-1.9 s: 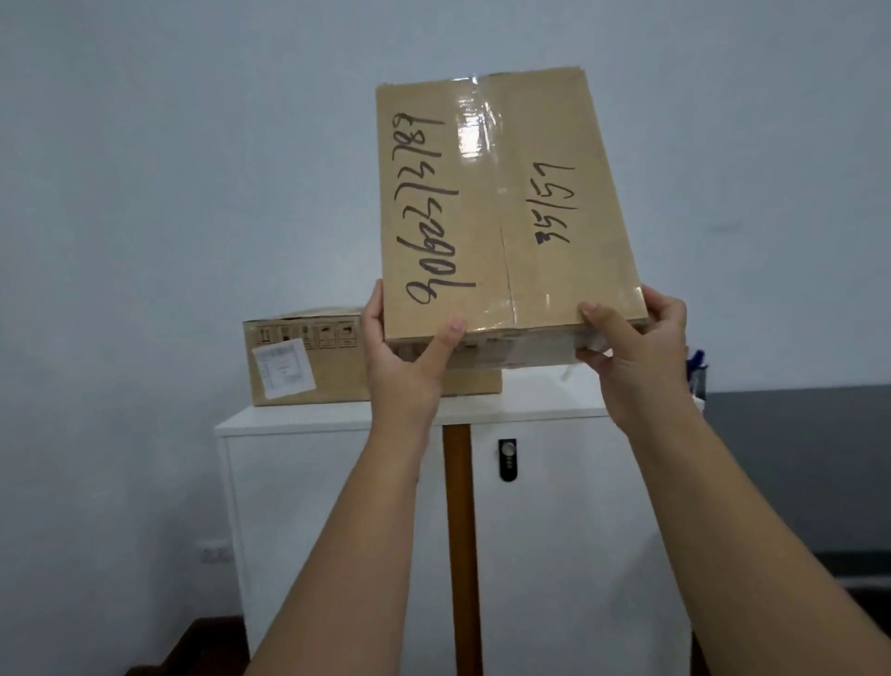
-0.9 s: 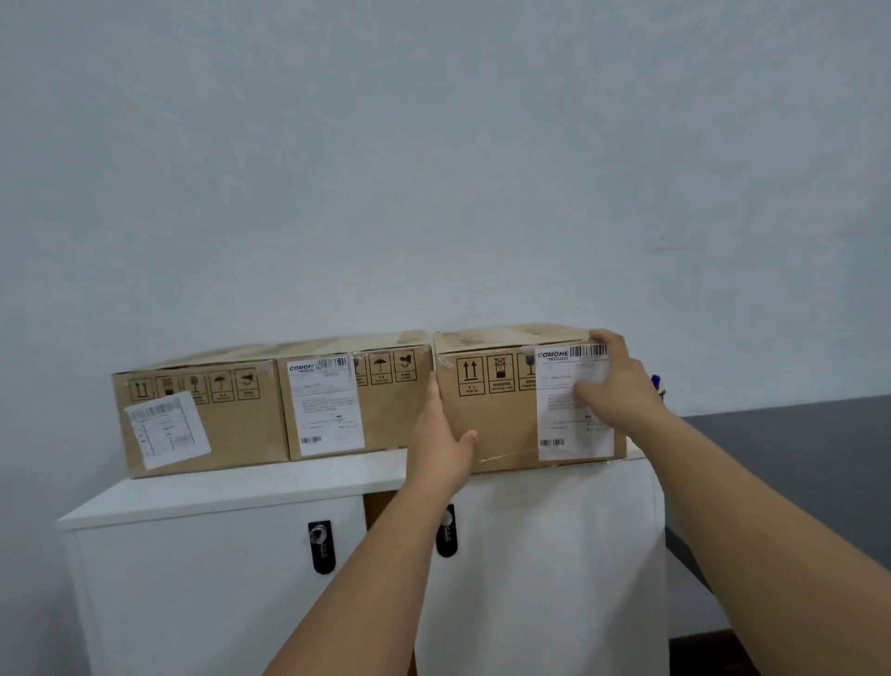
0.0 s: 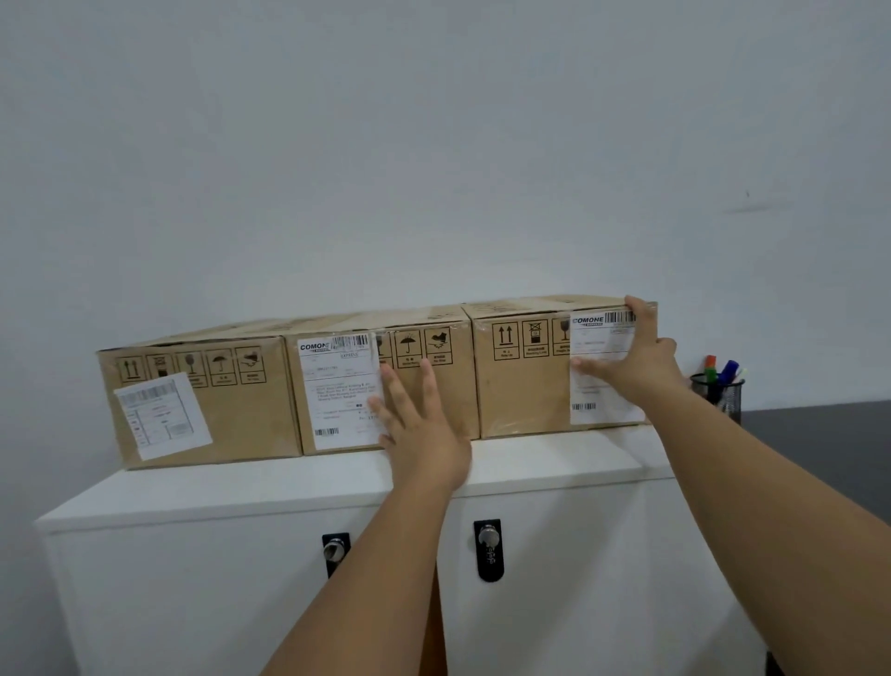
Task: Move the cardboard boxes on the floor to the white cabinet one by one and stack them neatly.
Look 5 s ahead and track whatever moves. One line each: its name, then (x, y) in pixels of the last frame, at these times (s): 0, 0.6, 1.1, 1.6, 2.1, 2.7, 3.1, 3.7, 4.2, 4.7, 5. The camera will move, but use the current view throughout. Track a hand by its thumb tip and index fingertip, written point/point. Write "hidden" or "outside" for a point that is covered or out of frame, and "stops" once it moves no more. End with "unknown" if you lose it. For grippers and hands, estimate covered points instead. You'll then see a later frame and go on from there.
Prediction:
plain-topped cardboard box with large white labels: hidden hidden outside outside outside outside hidden outside outside outside (84, 319)
left hand: (459, 433)/(417, 357) (341, 513)/(312, 444) outside unknown
right hand: (573, 358)/(629, 303) (509, 387)/(503, 377) outside outside outside unknown

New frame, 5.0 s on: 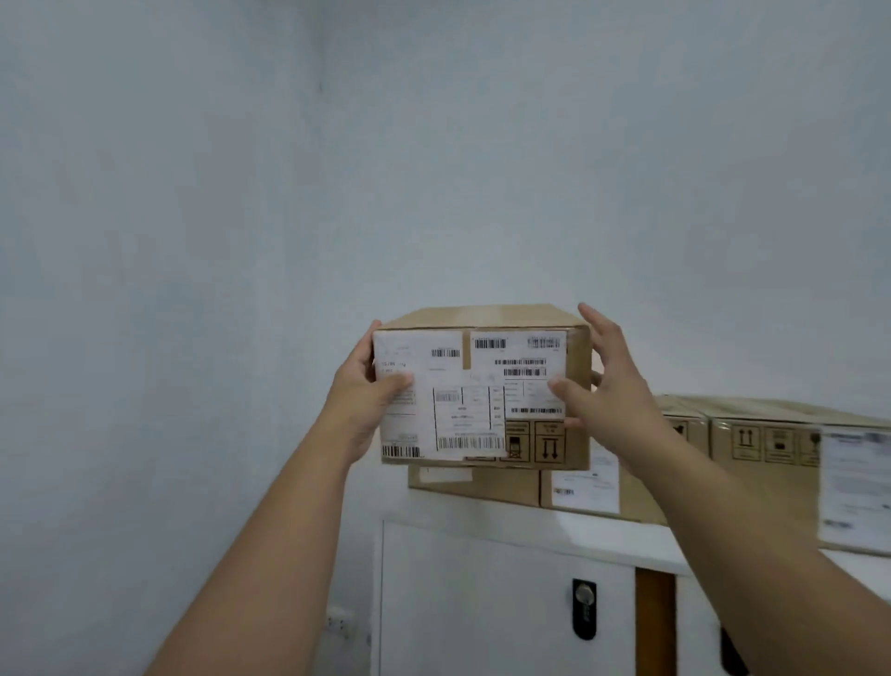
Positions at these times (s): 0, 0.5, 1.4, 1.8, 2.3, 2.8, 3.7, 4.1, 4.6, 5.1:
plain-topped cardboard box with large white labels: (480, 386) (481, 351) stops
left hand: (407, 383)/(386, 328) (448, 412)/(433, 359) (426, 404)/(423, 377) (426, 410)/(422, 384) (444, 436)/(427, 395) (320, 566)/(300, 521) outside outside outside outside
right hand: (552, 376)/(581, 304) (533, 361)/(537, 312) (530, 401)/(524, 365) (534, 405)/(531, 374) (527, 419)/(527, 379) (433, 544)/(422, 515) outside outside outside outside

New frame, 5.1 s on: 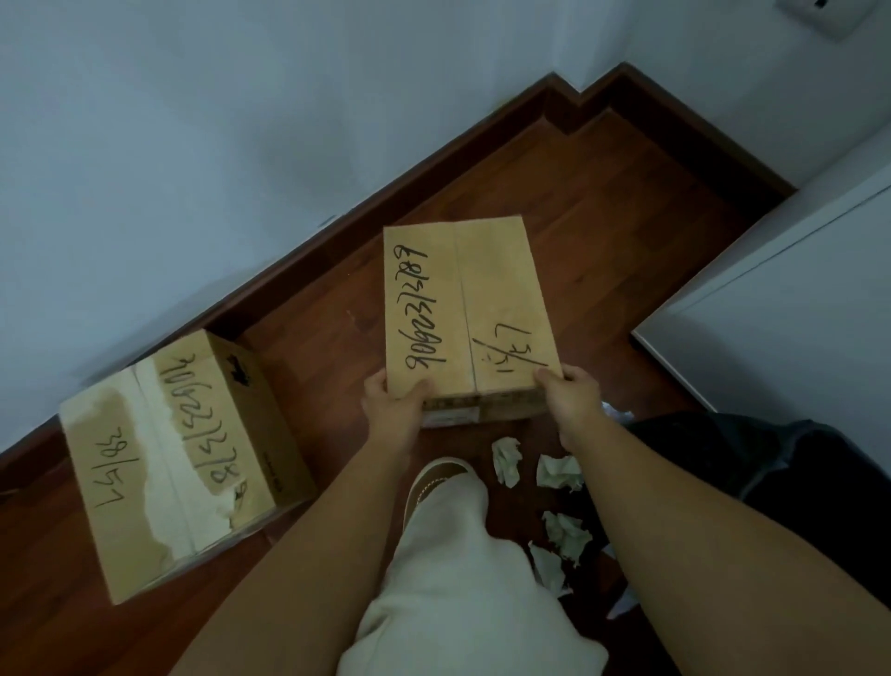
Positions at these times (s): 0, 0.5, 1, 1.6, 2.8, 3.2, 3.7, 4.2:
cardboard box marked 15/57: (466, 314) (447, 232) hidden hidden hidden hidden hidden hidden
left hand: (431, 378)/(393, 368) (354, 298)/(295, 277) unknown
right hand: (539, 369)/(545, 369) (574, 291)/(597, 267) unknown

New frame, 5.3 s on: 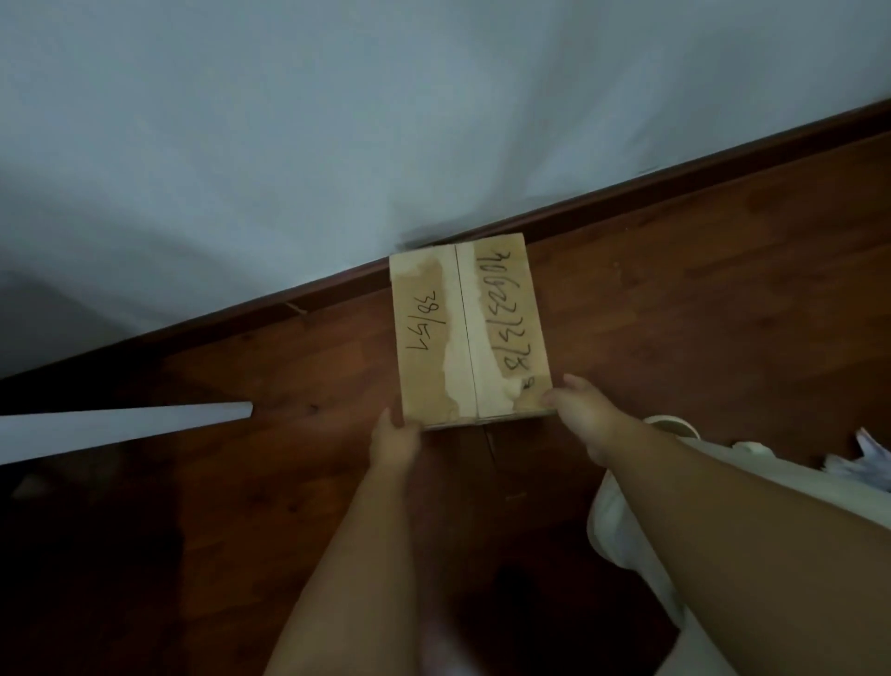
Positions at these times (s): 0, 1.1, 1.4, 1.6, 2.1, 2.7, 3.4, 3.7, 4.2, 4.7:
torn cardboard box marked 38/57: (469, 332) (524, 369) (718, 291) outside hidden hidden hidden hidden hidden hidden
left hand: (417, 417)/(384, 411) (468, 343)/(424, 353) (605, 246)/(522, 237) outside/(830, 83) unknown
right hand: (544, 396)/(566, 377) (582, 323)/(611, 324) (818, 280)/(837, 286) outside unknown

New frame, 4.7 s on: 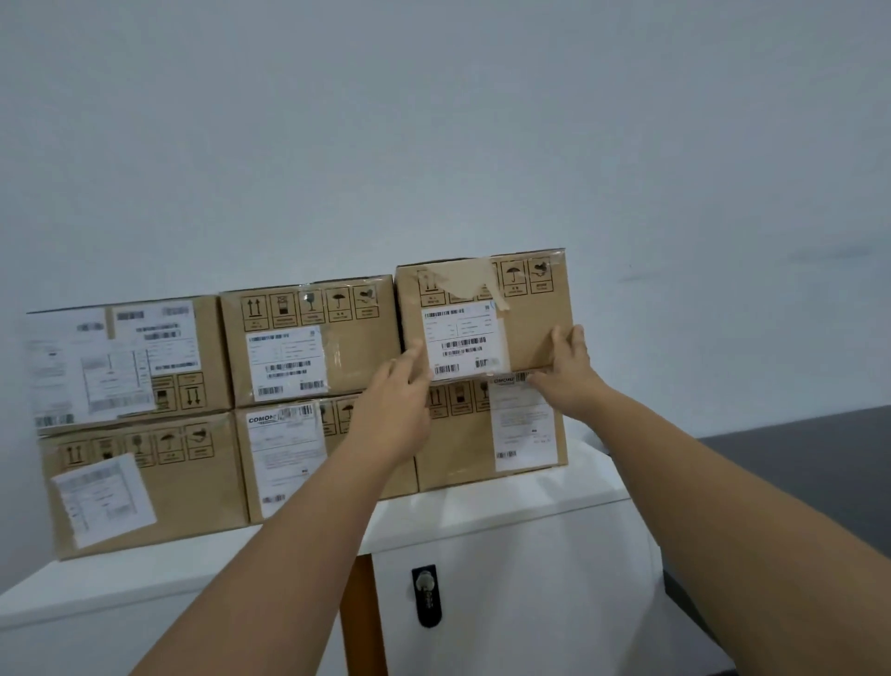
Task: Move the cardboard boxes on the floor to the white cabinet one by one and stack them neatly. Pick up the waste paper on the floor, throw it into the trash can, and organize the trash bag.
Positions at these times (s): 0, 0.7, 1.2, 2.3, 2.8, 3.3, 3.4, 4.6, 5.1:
left hand: (426, 399)/(431, 358) (428, 556)/(424, 495) outside unknown
right hand: (531, 376)/(555, 325) (498, 468)/(494, 426) outside unknown

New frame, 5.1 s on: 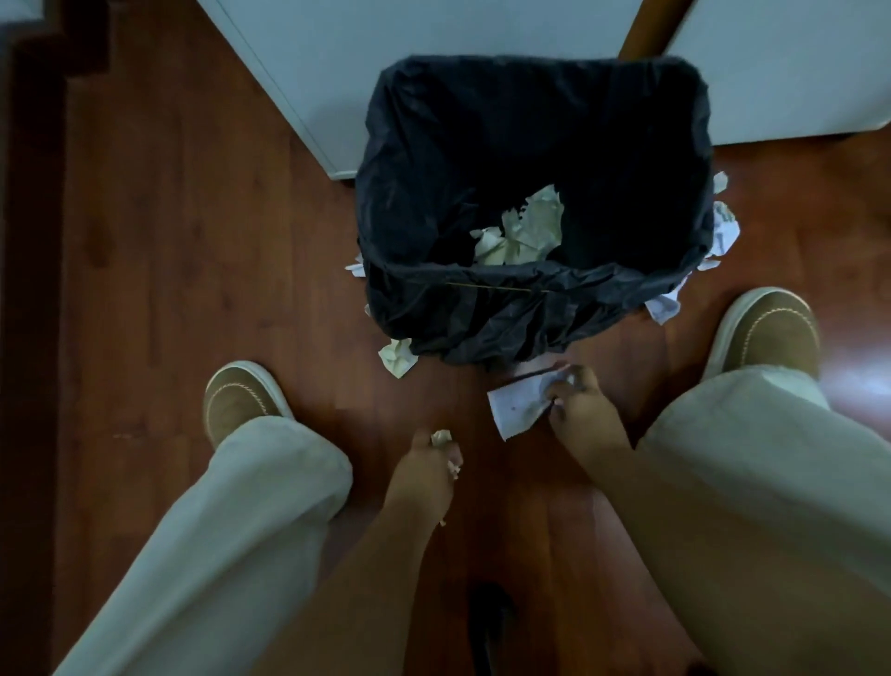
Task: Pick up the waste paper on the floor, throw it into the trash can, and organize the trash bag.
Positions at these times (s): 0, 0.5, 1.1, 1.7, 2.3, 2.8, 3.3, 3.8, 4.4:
trash can with black bag: (533, 206) (533, 206) (539, 212) (580, 189) (580, 189) (580, 189) (580, 189) (580, 189) (512, 182)
crumpled yellow paper ball: (445, 452) (459, 277) (493, 219) (493, 219) (493, 219) (493, 219) (493, 219) hidden hidden
crumpled white lined sheet: (526, 400) (597, 373) (524, 175) (524, 175) (524, 175) (524, 175) (524, 175) hidden hidden
crumpled yellow paper scrap: (398, 357) (398, 357) (398, 357) (398, 357) (398, 357) (424, 380) (423, 345) outside (592, 155)
small crumpled white paper: (356, 268) (356, 268) (356, 268) (356, 268) (369, 260) (353, 266) (352, 302) (554, 37) (533, 90)
left hand: (443, 462)/(461, 451) (478, 316)/(494, 309) (399, 269)/(406, 219) (352, 291)/(359, 243) (384, 295)/(385, 290) (400, 278)/(402, 256) (326, 285)/(332, 257) (520, 43)/outside (462, 202)/(366, 152)
right hand: (560, 401)/(552, 386) (706, 342)/(669, 348) (538, 286)/(544, 257) (467, 352)/(452, 352) (395, 386)/(398, 327) (413, 400)/(428, 347) (437, 358)/(431, 324) (742, 113)/(698, 69) (667, 166)/(667, 97)

